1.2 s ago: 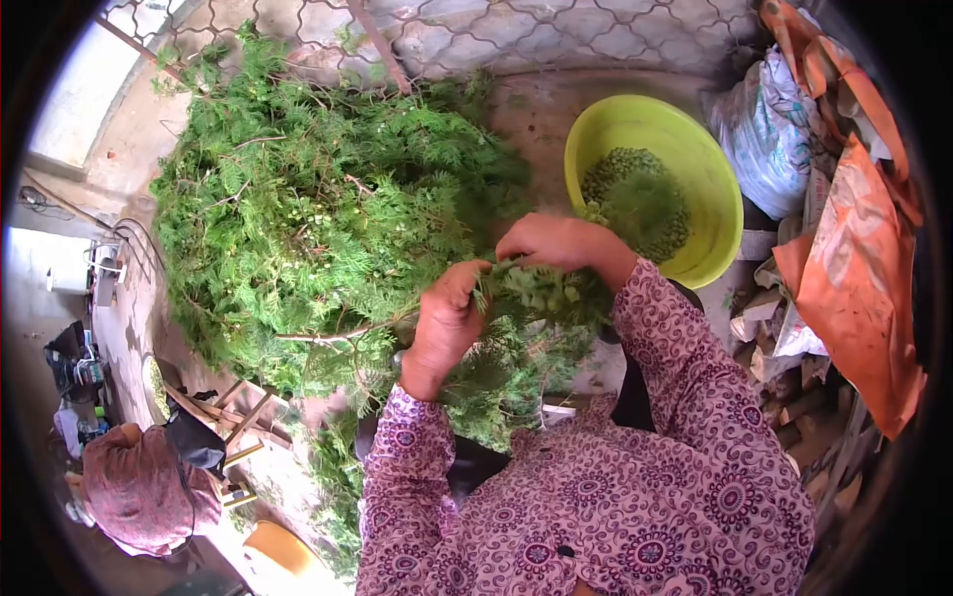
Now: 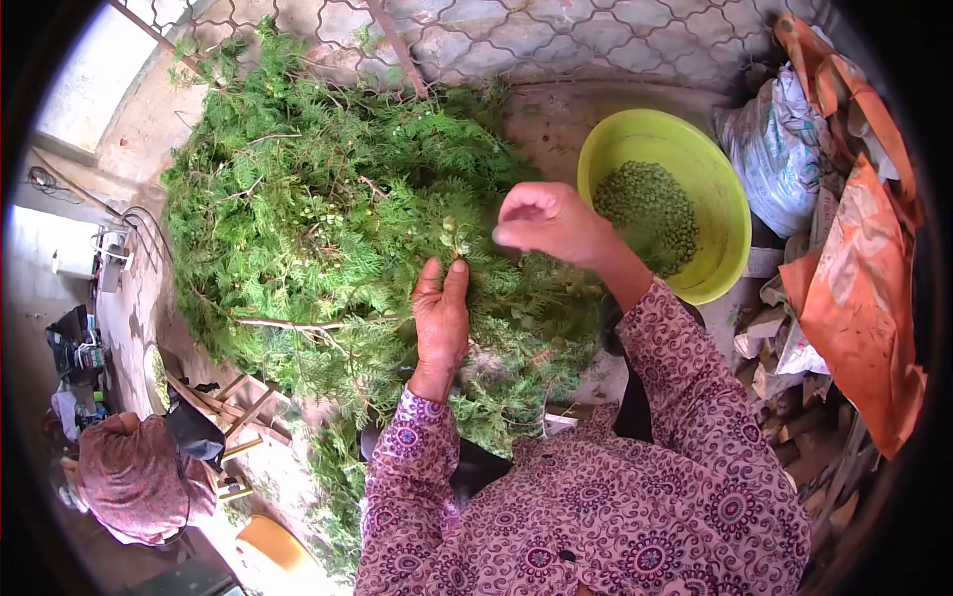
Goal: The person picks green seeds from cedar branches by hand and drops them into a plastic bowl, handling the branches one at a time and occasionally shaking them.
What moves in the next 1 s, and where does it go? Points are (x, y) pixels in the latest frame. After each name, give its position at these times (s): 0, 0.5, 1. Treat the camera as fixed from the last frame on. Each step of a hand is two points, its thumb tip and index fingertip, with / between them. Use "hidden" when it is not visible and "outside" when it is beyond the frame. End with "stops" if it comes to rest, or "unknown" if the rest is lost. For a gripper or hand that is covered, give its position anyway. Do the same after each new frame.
green cedar branch with seeds: (411, 316) (402, 291) (404, 302)
right hand: (499, 240)/(503, 231) (481, 253)/(486, 258) (481, 251)/(472, 241)

